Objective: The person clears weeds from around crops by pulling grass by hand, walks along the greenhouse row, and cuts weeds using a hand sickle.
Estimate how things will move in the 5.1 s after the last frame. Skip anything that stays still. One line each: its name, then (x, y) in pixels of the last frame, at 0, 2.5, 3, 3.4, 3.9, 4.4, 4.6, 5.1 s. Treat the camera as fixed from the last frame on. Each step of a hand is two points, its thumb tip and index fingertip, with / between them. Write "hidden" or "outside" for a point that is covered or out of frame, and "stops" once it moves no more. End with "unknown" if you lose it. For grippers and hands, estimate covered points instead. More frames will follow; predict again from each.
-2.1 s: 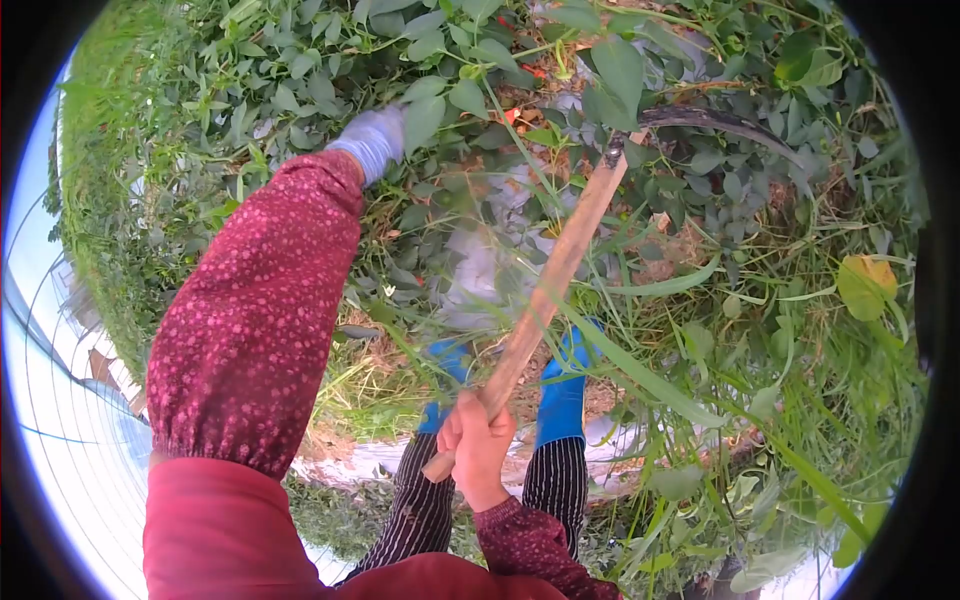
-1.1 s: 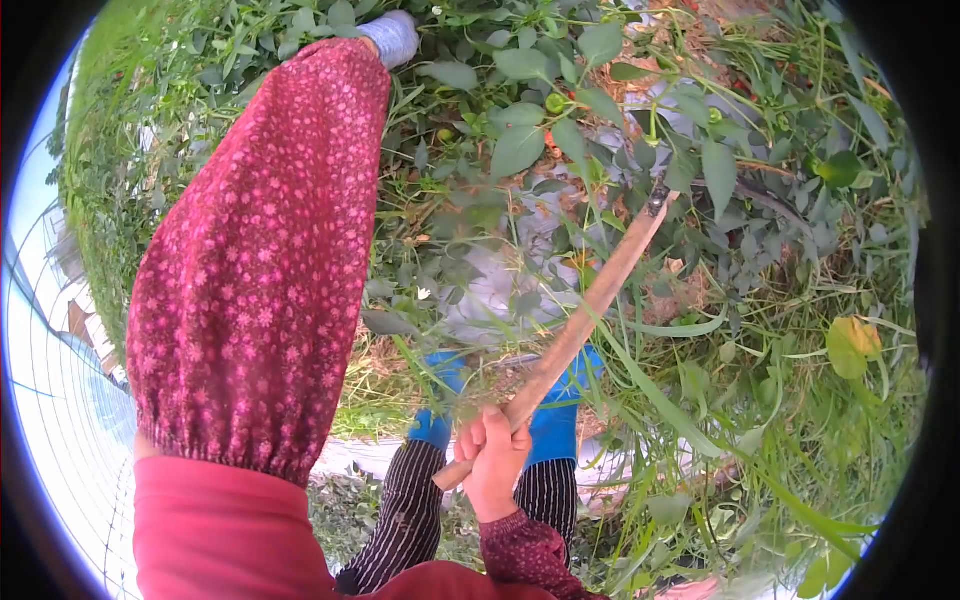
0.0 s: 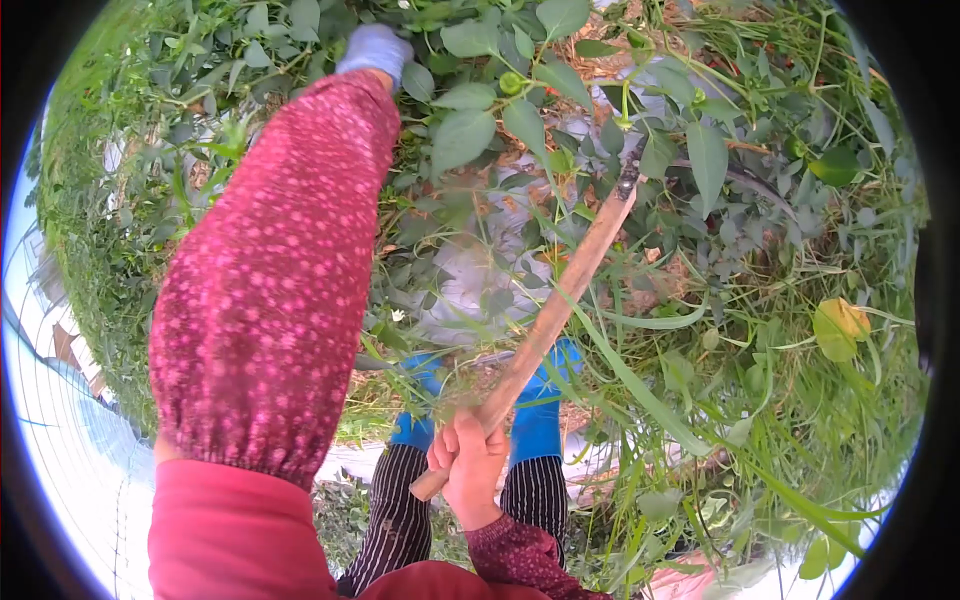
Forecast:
wooden-handled sickle: (579, 273) (587, 272) (588, 274) (594, 273) (592, 302) (591, 289) (594, 288) (595, 325)
left hand: (397, 45)/(383, 51) (372, 8)/(368, 7) unknown
right hand: (464, 413)/(463, 424) (471, 399)/(468, 412) (474, 406)/(471, 417) (475, 407)/(470, 416) (475, 431)/(473, 440) (471, 413)/(468, 424) (476, 413)/(473, 423) (474, 441)/(472, 453)

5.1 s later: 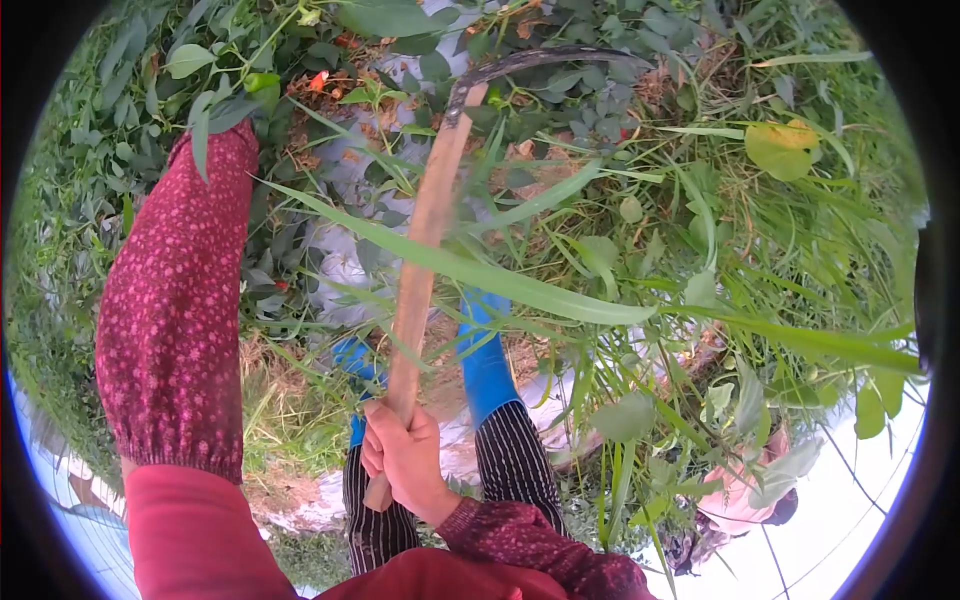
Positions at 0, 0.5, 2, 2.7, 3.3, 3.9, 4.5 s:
wooden-handled sickle: (429, 217) (427, 183) (618, 161) (552, 177) stops
leafy green plant with woody stem: hidden hidden (153, 71) (153, 48) (186, 93) (156, 129) (139, 148)
right hand: (368, 403)/(372, 418) (362, 361)/(368, 377) (555, 267)/(552, 266) (263, 106)/(261, 92) (252, 112)/(257, 110) (231, 115)/(232, 122) (257, 113)/(252, 114)

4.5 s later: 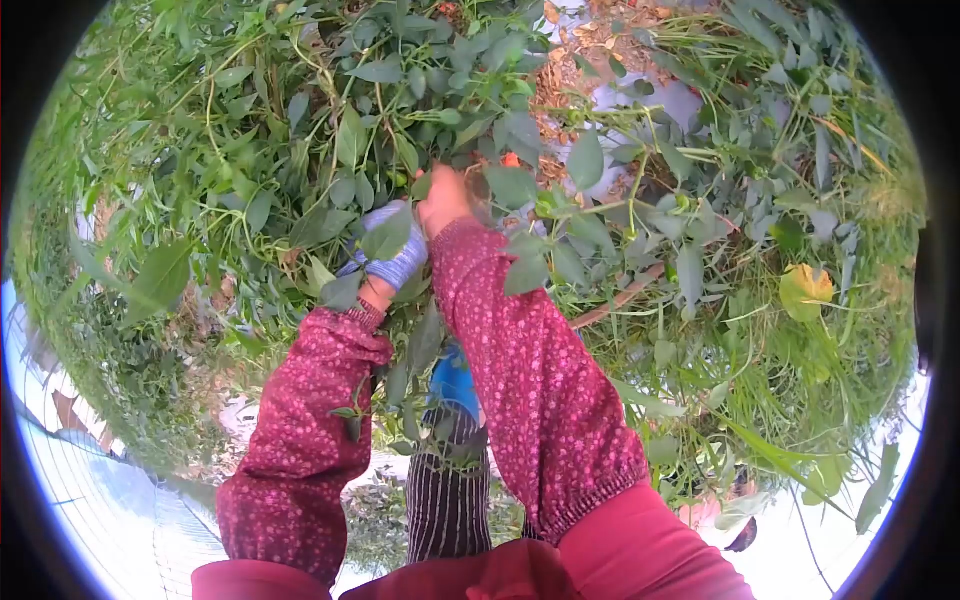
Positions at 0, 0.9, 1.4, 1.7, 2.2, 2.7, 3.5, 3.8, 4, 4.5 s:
leafy green plant with woody stem: (285, 157) (211, 195) (143, 387) (130, 491) (253, 570) outside (343, 415) (343, 411) (350, 421) (423, 441)
left hand: (419, 226)/(412, 227) (277, 354)/(272, 354) (210, 578)/(202, 576) outside outside outside (373, 473)/(362, 473) (400, 454)/(382, 446) (396, 470)/(372, 453) (421, 258)/(427, 237)
right hand: (435, 164)/(424, 158) (359, 269)/(334, 282) (548, 488)/(524, 475) (557, 491)/(537, 482) (561, 486)/(545, 480) (561, 489)/(548, 483) (531, 469)/(525, 463) (542, 442)/(535, 433) (581, 407)/(574, 397) (585, 348)/(583, 342)

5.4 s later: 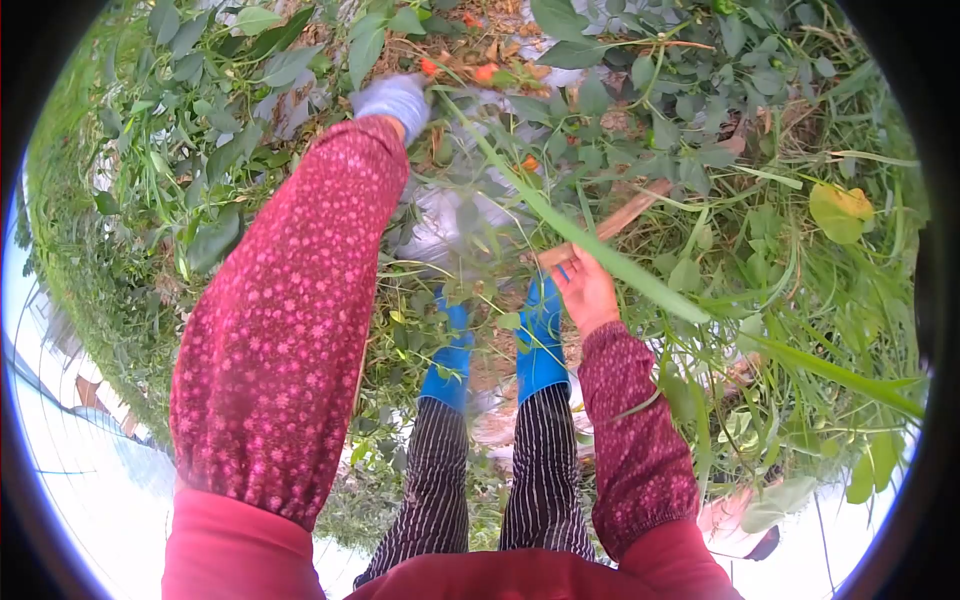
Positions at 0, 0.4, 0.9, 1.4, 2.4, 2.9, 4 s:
wooden-handled sickle: (642, 201) (713, 215) (703, 221) (702, 219) (724, 223) (756, 269) (846, 421)
withered pepper plant with red peppers: (468, 75) (487, 204) (489, 128) (450, 124) (427, 129) (496, 335) (383, 436)
left hand: (432, 102)/(419, 87) (476, 300)/(480, 285) (401, 121)/(399, 113) (373, 164)/(366, 164) (323, 136)/(315, 129) (389, 376)/(394, 342) (341, 492)/(339, 469)
right hand: (580, 247)/(577, 241) (685, 314)/(670, 284) (681, 280)/(661, 251) (668, 282)/(653, 265) (680, 291)/(664, 290) (668, 394)/(655, 397) outside

